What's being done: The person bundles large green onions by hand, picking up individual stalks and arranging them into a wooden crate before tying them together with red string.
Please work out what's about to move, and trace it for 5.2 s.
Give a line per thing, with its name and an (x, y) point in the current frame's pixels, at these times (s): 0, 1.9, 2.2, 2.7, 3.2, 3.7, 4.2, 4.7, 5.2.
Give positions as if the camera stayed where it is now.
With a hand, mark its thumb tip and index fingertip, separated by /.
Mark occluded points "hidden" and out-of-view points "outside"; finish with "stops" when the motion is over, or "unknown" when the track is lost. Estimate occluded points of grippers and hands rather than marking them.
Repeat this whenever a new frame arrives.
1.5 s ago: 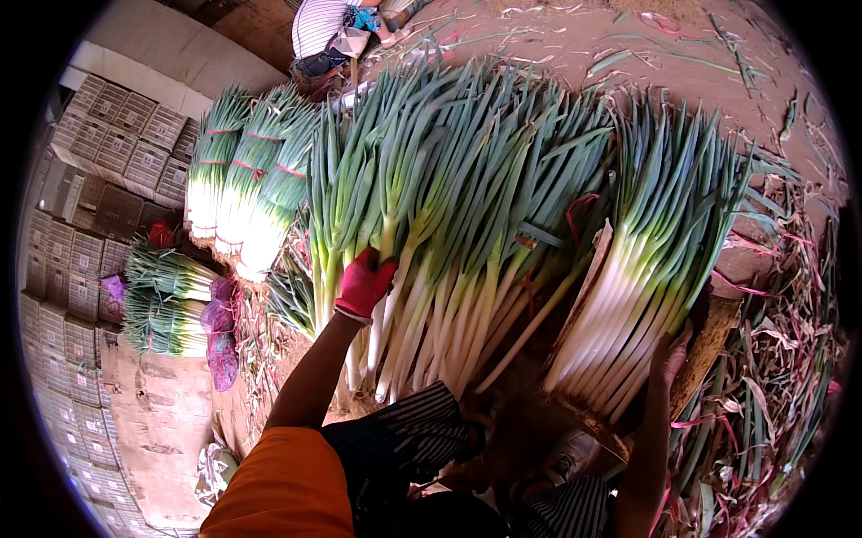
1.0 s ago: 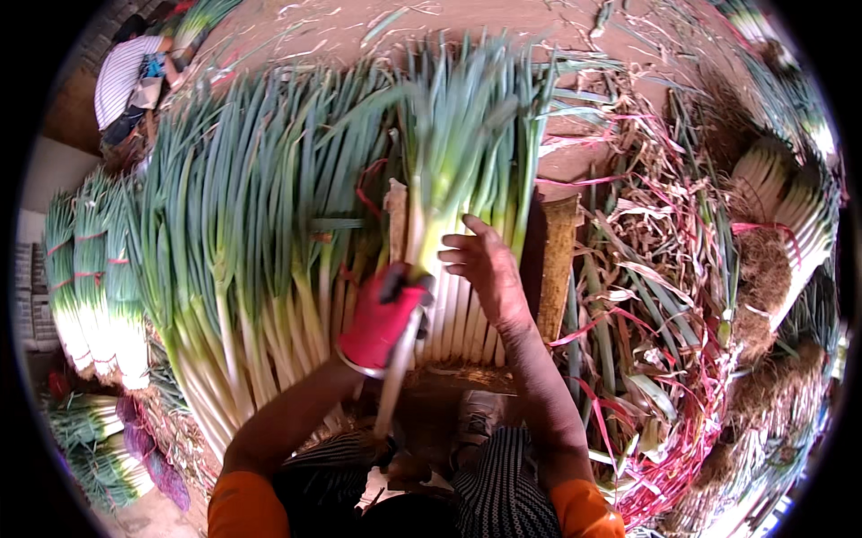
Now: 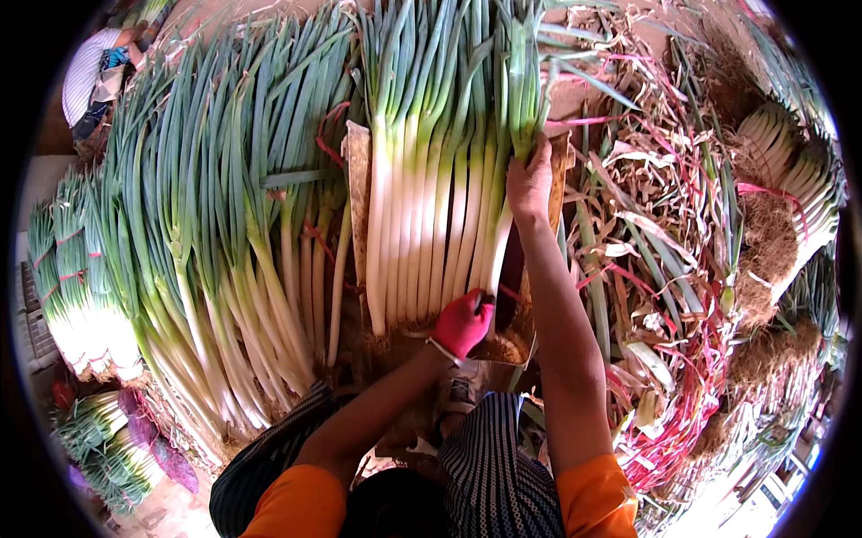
large green onion: (519, 159) (508, 174) (508, 174) (508, 174) (508, 174) (508, 174) (508, 174) (508, 174) hidden
large green onion: hidden (170, 290) (185, 278) (171, 198) (513, 151) (546, 156) (529, 163) (528, 172) (524, 179)
left hand: (491, 301)/(483, 297) (293, 274)/(290, 266) (205, 312)/(192, 315) (196, 245)/(199, 242) (447, 309)/(444, 280) (487, 306)/(481, 300) (502, 309)/(493, 300) (511, 300)/(499, 301) (465, 293)/(455, 291)
right hand: (521, 160)/(539, 124) (492, 211)/(498, 210) (493, 212)/(499, 213) (492, 217)/(494, 220) (483, 151)/(478, 134) (532, 137)/(544, 135) (525, 152)/(542, 133) (495, 211)/(501, 210) (505, 215)/(507, 207)

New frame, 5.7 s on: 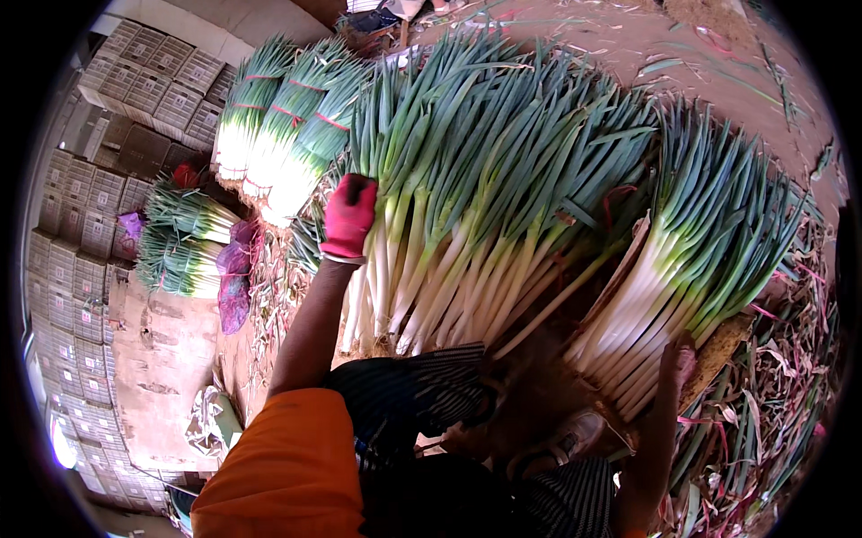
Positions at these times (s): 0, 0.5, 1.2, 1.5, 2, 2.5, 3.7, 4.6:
large green onion: (366, 195) (392, 179) (738, 306) (771, 320) (737, 317) (728, 324) (730, 312) (744, 316)
left hand: (378, 189)/(377, 190) (397, 196)/(399, 200) (653, 356)/(652, 349) (647, 398)/(655, 379) (638, 412)/(634, 401) (636, 413)/(629, 404) (640, 421)/(624, 415) (638, 422)/(635, 411)
right hand: (674, 341)/(680, 337) (671, 342)/(675, 341) (713, 297)/(703, 284) (766, 292)/(767, 291) (728, 318)/(746, 299) (716, 331)/(722, 318) (747, 301)/(749, 301) (758, 303)/(764, 300)

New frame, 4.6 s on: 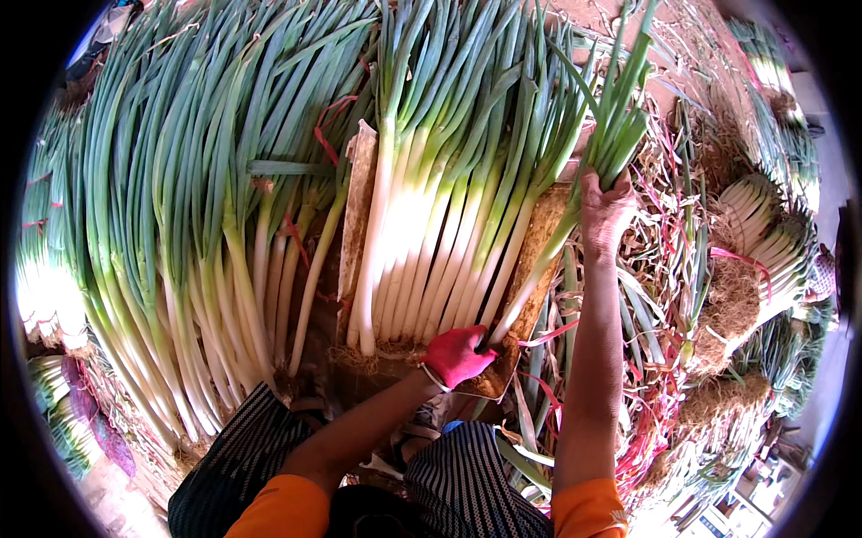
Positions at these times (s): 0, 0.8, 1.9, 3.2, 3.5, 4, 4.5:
large green onion: (579, 204) (560, 197) (565, 194) (554, 222) stops
left hand: (493, 351)/(481, 340) (491, 352)/(482, 339) (489, 349)/(478, 338) (480, 335)/(469, 333) (465, 313)/(453, 307) (459, 309)/(450, 304) (362, 247)/(344, 225)
right hand: (588, 169)/(595, 163) (569, 162)/(576, 152) (570, 163)/(558, 163) (474, 280)/(476, 277) (453, 271)/(459, 260) (444, 270)/(457, 257) (528, 325)/(508, 314)

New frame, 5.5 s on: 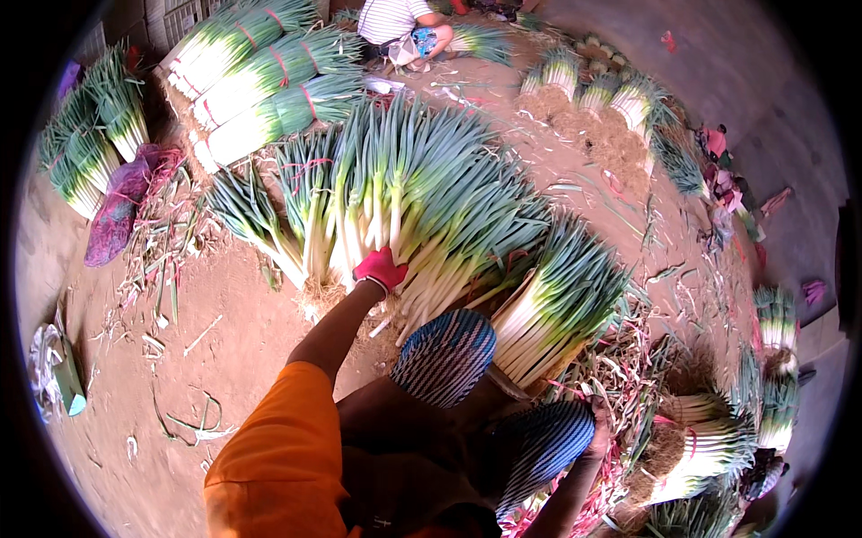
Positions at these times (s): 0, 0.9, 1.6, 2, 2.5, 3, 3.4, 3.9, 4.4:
large green onion: (377, 218) (374, 218) (408, 184) (601, 295) (628, 325) (599, 325) (588, 330) (587, 330) (594, 326)
left hand: (401, 267)/(383, 256) (388, 254)/(381, 264) (409, 237)/(398, 237) (544, 371)/(542, 355) (535, 384)/(531, 375) (524, 390)/(517, 382) (516, 394)/(512, 386) stops
right hand: (597, 404)/(591, 398) (599, 405)/(591, 398) (592, 371)/(588, 362) (599, 292)/(594, 286) (618, 326)/(613, 327) (589, 329)/(588, 329) (575, 333)/(580, 333) (571, 331)/(579, 335) (582, 331)/(582, 331)

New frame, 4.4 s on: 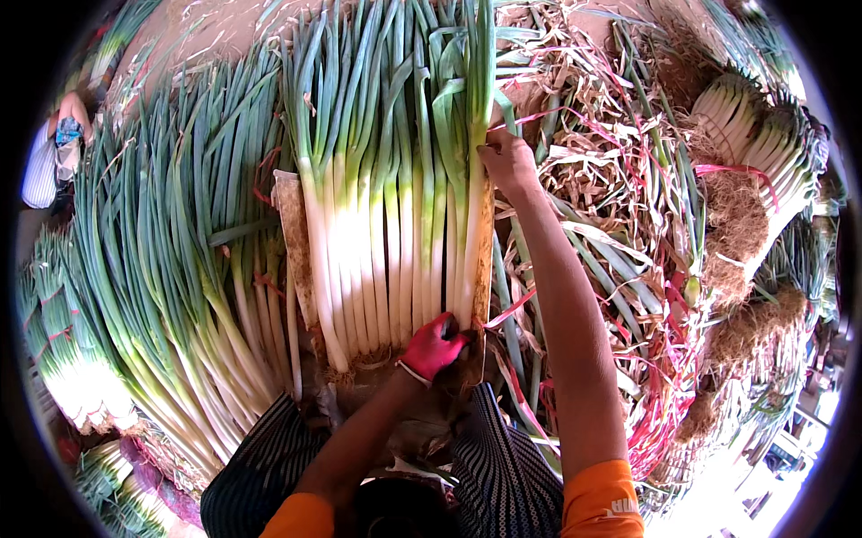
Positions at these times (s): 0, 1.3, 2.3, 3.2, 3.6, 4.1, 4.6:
large green onion: (480, 145) (470, 185) (471, 181) (448, 176) stops
left hand: (465, 337)/(453, 330) (446, 320)/(436, 322) (378, 304)/(384, 308) (376, 277)/(374, 290) (164, 385)/(179, 376) (237, 411)/(222, 401) (236, 393)/(233, 394)
right hand: (479, 145)/(481, 139) (454, 234)/(455, 229) (449, 234)/(452, 228) (442, 239)/(447, 225) (210, 299)/(212, 303) (280, 359)/(281, 342) (253, 381)/(258, 376)

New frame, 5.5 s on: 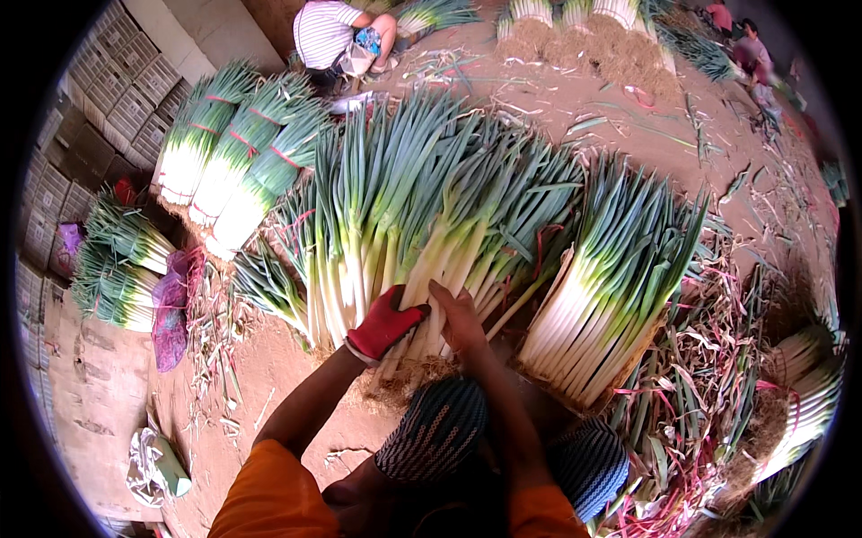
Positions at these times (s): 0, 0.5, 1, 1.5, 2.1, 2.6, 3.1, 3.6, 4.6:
bunch of green onions: (455, 239) (440, 199) (458, 231) (473, 227) (472, 240) (480, 234) (469, 236) (470, 236) (460, 243)
left hand: (422, 310)/(418, 292) (426, 276)/(432, 281) (429, 279)/(439, 288) (450, 289)/(461, 290) (457, 318)/(459, 310) (455, 309)/(455, 300) (453, 313)/(459, 310) (443, 305)/(456, 306) (438, 342)/(440, 331)
right hand: (430, 283)/(430, 275) (441, 255)/(448, 249) (458, 283)/(461, 275) (461, 283)/(463, 276) (469, 297)/(470, 288) (472, 273)/(479, 273) (464, 279)/(466, 277) (455, 276)/(476, 268) (431, 286)/(445, 280)

